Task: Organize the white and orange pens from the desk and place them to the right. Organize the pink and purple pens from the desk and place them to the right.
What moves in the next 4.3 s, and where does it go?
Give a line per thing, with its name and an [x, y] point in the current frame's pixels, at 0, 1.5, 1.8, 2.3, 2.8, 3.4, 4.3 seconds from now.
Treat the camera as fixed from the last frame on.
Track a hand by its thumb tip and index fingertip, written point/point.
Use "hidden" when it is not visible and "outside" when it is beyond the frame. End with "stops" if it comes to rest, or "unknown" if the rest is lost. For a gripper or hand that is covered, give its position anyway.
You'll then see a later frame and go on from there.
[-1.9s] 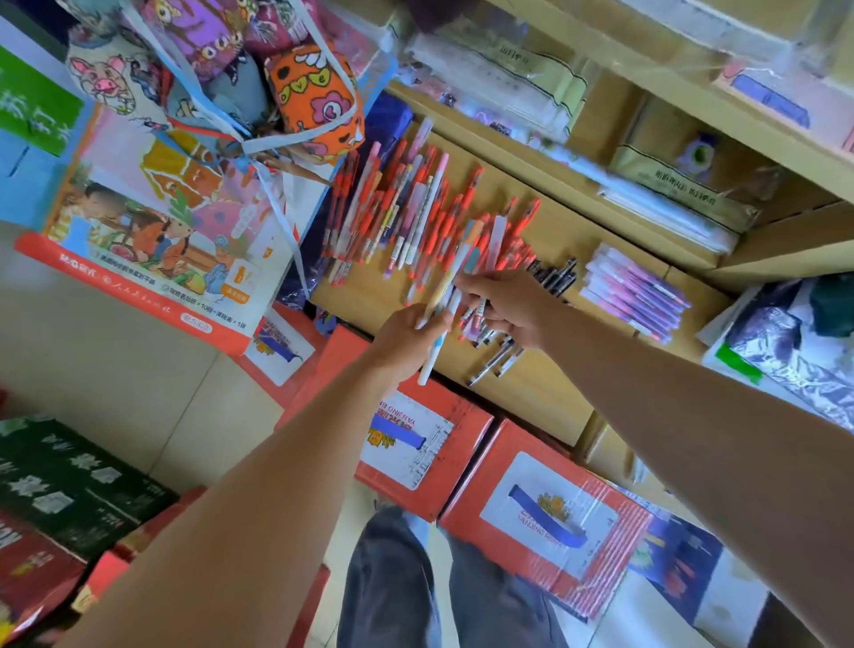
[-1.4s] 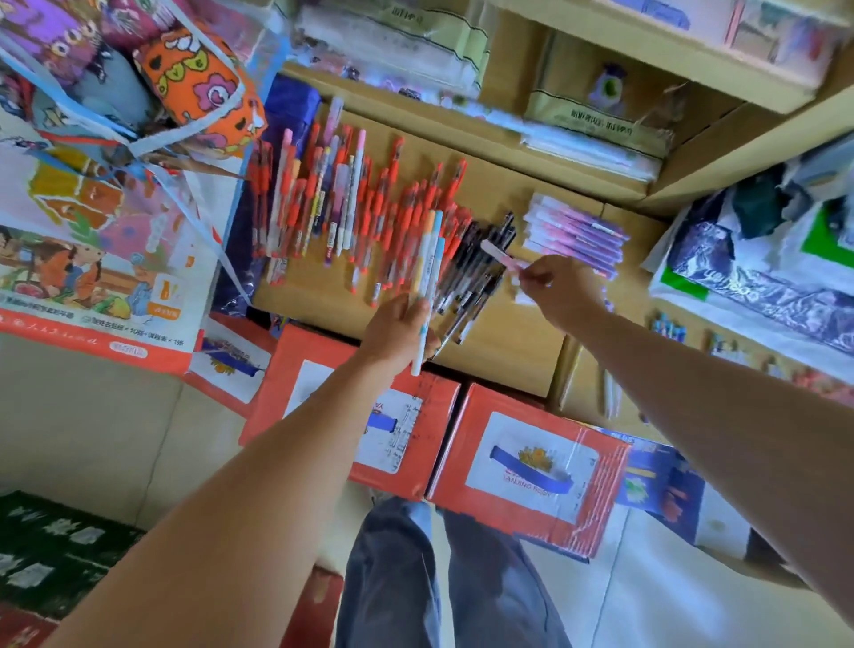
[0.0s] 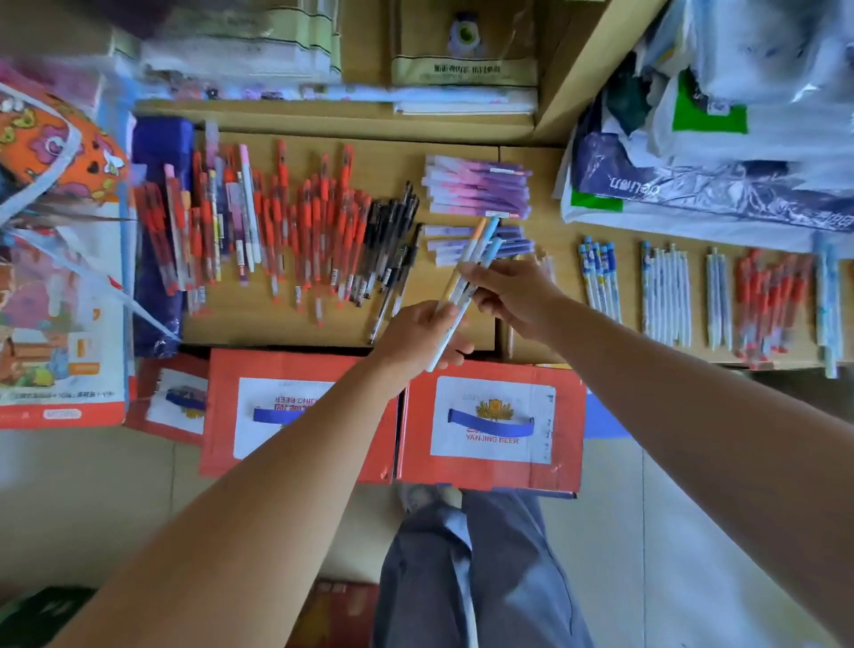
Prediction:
white pen with orange cap: [462, 265] outside outside outside outside outside hidden
white pens with light blue caps: [466, 294] outside outside outside outside outside hidden
left hand: [453, 302]/[463, 320] [805, 305]/[790, 309] [819, 307]/[805, 308] outside [842, 321]/[831, 297] [748, 282]/[745, 288] [312, 319]/[318, 292]
right hand: [461, 271]/[466, 284] [835, 297]/[845, 290] [835, 303]/[846, 297] outside outside [797, 252]/[790, 253] [409, 294]/[413, 285]

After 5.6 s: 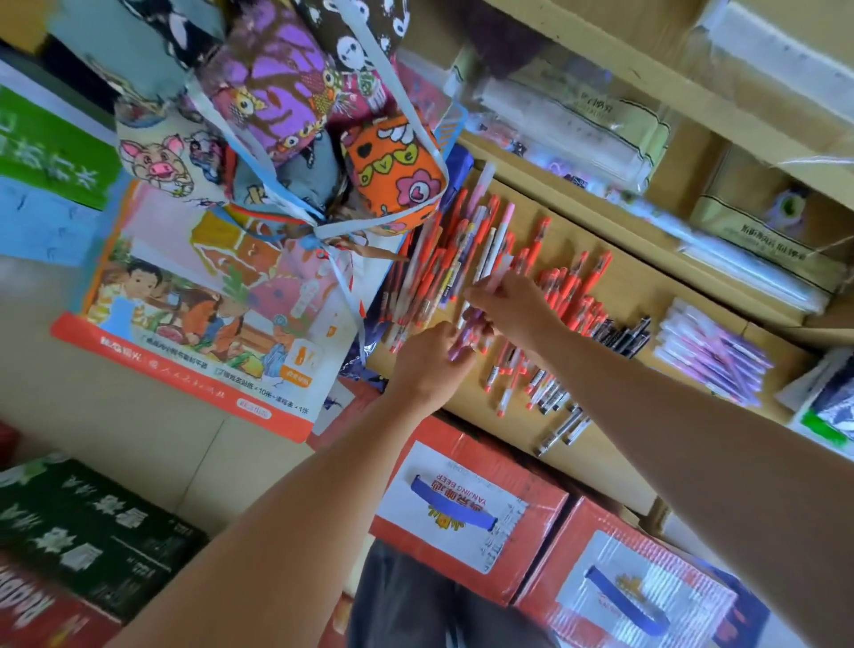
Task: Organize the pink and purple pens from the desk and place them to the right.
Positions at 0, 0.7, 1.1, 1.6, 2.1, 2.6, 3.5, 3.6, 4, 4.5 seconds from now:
pink and purple pen: [479, 307] [420, 289] [422, 285] [422, 285] [420, 285] [446, 298] [443, 298] [442, 298] [503, 293] [625, 372]
pink and purple pen: [474, 198] [474, 198] [474, 198] [475, 202] [489, 180] [503, 234] [503, 254] [513, 254] [542, 281] [704, 387]
frosted blue-purple pen: hidden hidden hidden hidden hidden [466, 298] [460, 305] [462, 303] [522, 289] [672, 417]
left hand: [469, 344]/[459, 352] [420, 321]/[421, 333] [419, 319]/[419, 331] [421, 318]/[418, 329] [416, 320]/[415, 330] [433, 320]/[432, 319] [442, 331]/[425, 332] [445, 332]/[430, 338] [506, 336]/[502, 354] [621, 405]/[611, 412]
right hand: [468, 292]/[470, 302] [469, 261]/[459, 213] [464, 245]/[454, 204] [464, 227]/[480, 225] [472, 202]/[475, 227] [496, 254]/[499, 248] [489, 266]/[499, 271] [499, 266]/[507, 274] [522, 289]/[514, 303] [681, 405]/[678, 424]

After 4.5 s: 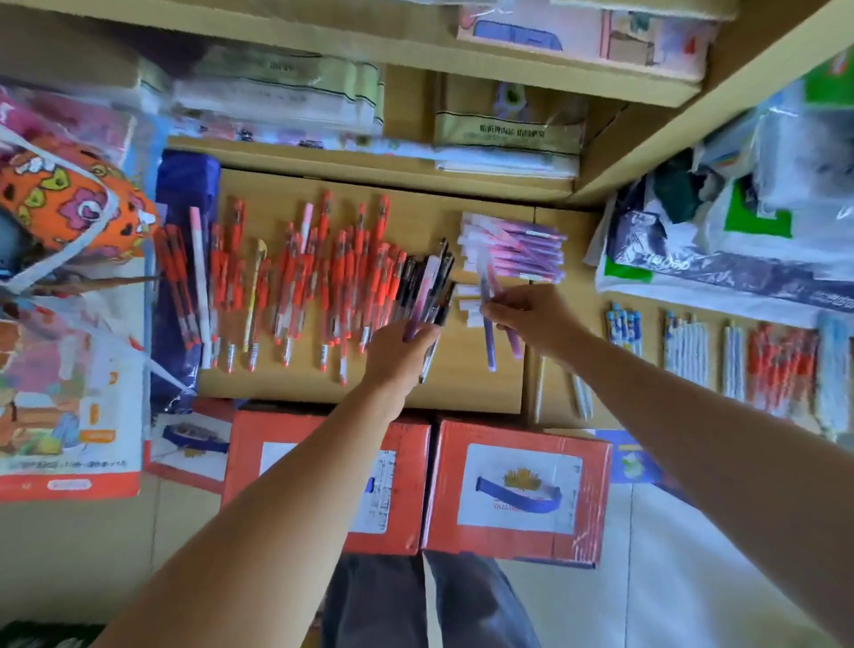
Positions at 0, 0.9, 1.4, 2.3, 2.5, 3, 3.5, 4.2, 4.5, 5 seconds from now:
pink and purple pen: [422, 297] [430, 289] [438, 278] [473, 266] [502, 262] [511, 251] [507, 277] hidden hidden hidden
pink and purple pen: [490, 281] [514, 244] [508, 237] hidden hidden hidden hidden hidden hidden hidden
bunch of frosted blue-purple pens: hidden [514, 305] [514, 305] [514, 305] [514, 305] [514, 305] [514, 305] [514, 319] [495, 322] [479, 321]
left hand: [435, 327]/[430, 337] [433, 314]/[443, 325] [436, 299]/[451, 307] [479, 301]/[483, 297] [502, 296]/[503, 295] [470, 301]/[474, 284] [467, 305]/[474, 280] [484, 353]/[482, 306] [462, 347]/[465, 317] [450, 359]/[444, 313]
right hand: [483, 305]/[488, 322] [535, 259]/[532, 247] [519, 261]/[524, 250] [513, 268]/[515, 271] [502, 278]/[500, 275] [520, 251]/[516, 245] [511, 276]/[519, 274] [525, 334]/[518, 296] [508, 330]/[494, 303] [500, 326]/[493, 304]

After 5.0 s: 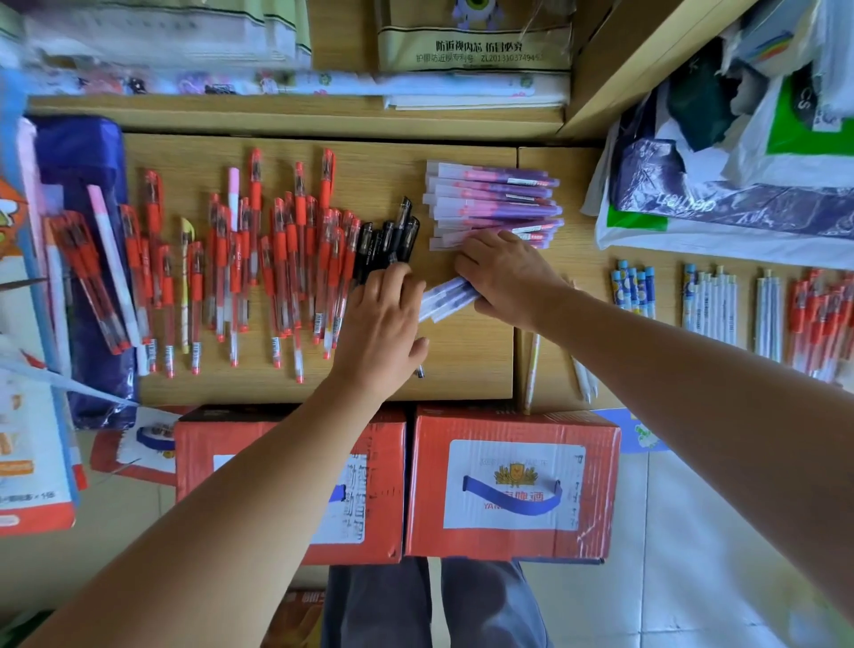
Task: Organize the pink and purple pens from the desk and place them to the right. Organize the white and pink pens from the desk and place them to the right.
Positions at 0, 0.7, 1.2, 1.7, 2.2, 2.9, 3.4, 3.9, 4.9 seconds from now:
bunch of frosted blue-purple pens: [454, 295] [485, 283] [476, 323] [473, 323] [471, 331] stops
black gel pen: hidden [448, 313] [415, 305] stops
white pen with pink cap: [233, 230] [233, 230] [233, 230] [233, 230] [233, 230] [233, 230] [233, 230] [233, 230] [223, 251]
slim white and gray pen: hidden hidden hidden hidden hidden hidden hidden [210, 266] [210, 289]
left hand: [422, 342]/[411, 289] [447, 361]/[470, 312] [418, 353]/[413, 330] [441, 354]/[445, 309] [428, 364]/[434, 320] [223, 387]/[200, 340] [220, 364]/[197, 316] [223, 357]/[212, 311] [193, 325]/[208, 324]
right hand: [481, 298]/[470, 273] [484, 309]/[498, 301] [465, 339]/[501, 319] [475, 317]/[495, 322] [492, 312]/[508, 312] [256, 332]/[212, 296] [254, 307]/[193, 280] [238, 253]/[224, 231] [181, 218]/[199, 237]

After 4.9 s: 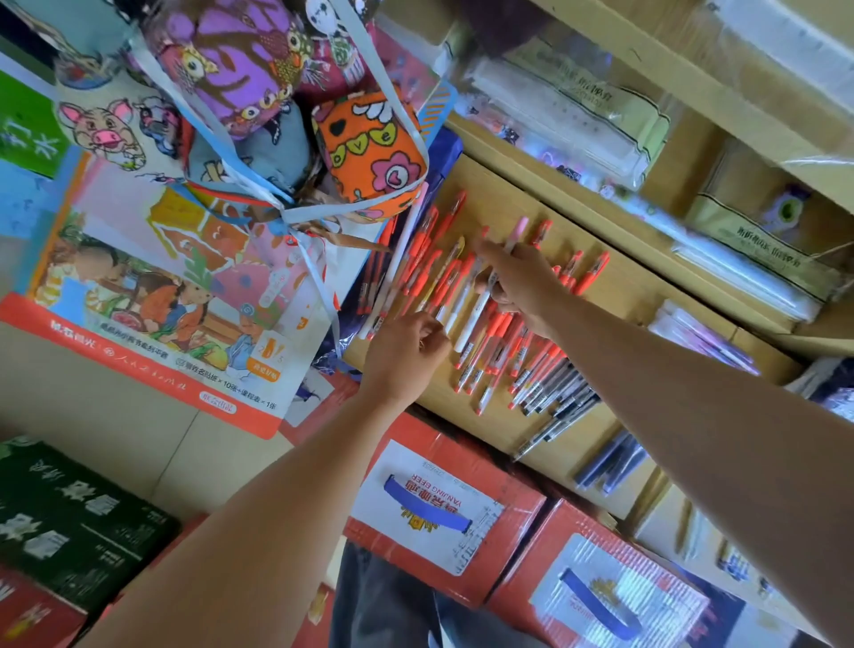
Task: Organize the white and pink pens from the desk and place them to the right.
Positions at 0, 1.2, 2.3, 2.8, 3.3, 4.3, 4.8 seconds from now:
white pen with pink cap: [490, 285] [435, 256] [544, 367] [630, 494] [748, 613] outside [822, 596]
white pen with pink cap: [398, 254] [400, 276] [529, 366] [619, 489] [736, 603] outside [818, 586]
slim white and gray pen: [456, 305] [372, 303] [516, 381] [634, 402] [809, 523] outside [790, 553]
left hand: [441, 330]/[444, 332] [363, 336]/[366, 348] [513, 400]/[518, 407] [648, 441]/[618, 446] [825, 570]/[822, 591] outside [801, 578]/[778, 576]
right hand: [480, 246]/[478, 264] [408, 251]/[416, 250] [539, 366]/[547, 391] [631, 473]/[624, 485] [776, 616]/[744, 575] outside outside/[835, 585]

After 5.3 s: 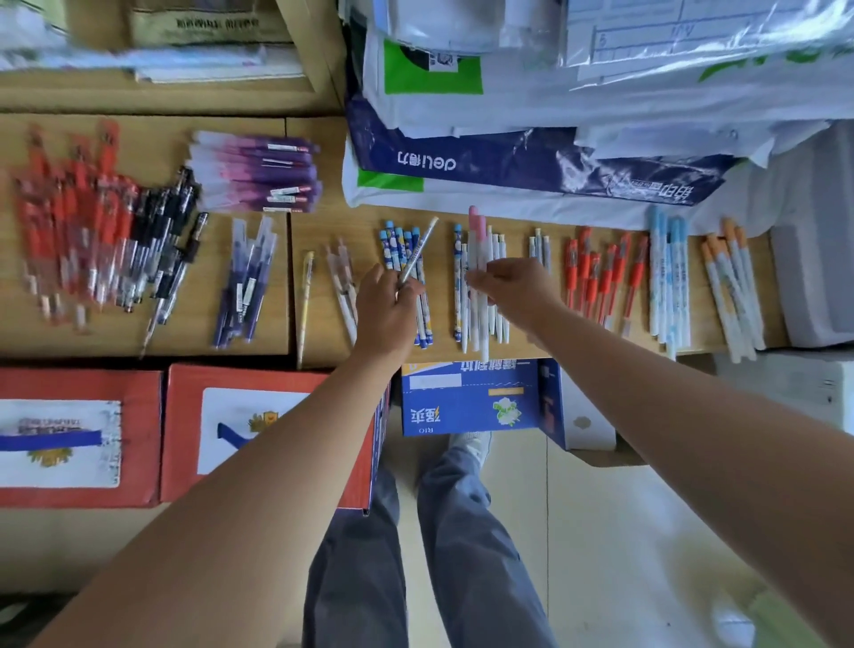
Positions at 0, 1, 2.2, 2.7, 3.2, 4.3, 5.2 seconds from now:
white pen with pink cap: [482, 285] [469, 277] [401, 280] [401, 280] [401, 280] [405, 287] [377, 286]
white pen with pink cap: [474, 278] [462, 270] [390, 274] [390, 274] [390, 274] [396, 281] [368, 280]
slim white and gray pen: [416, 254] [398, 252] [354, 278] [535, 296] [535, 287] [525, 278] [525, 278]
white pen with blue patterned cap: [458, 282] hidden hidden hidden hidden [447, 279] [433, 277]
left hand: [406, 284]/[419, 296] [395, 275]/[405, 286] [361, 300]/[362, 306] [436, 314]/[449, 278] [463, 311]/[477, 267] [392, 329]/[404, 294] [363, 336]/[376, 303]
right hand: [469, 268]/[472, 279] [448, 257]/[452, 266] [355, 259]/[358, 271] [531, 267]/[533, 275] [537, 260]/[559, 247] [439, 276]/[455, 278] [396, 289]/[450, 260]

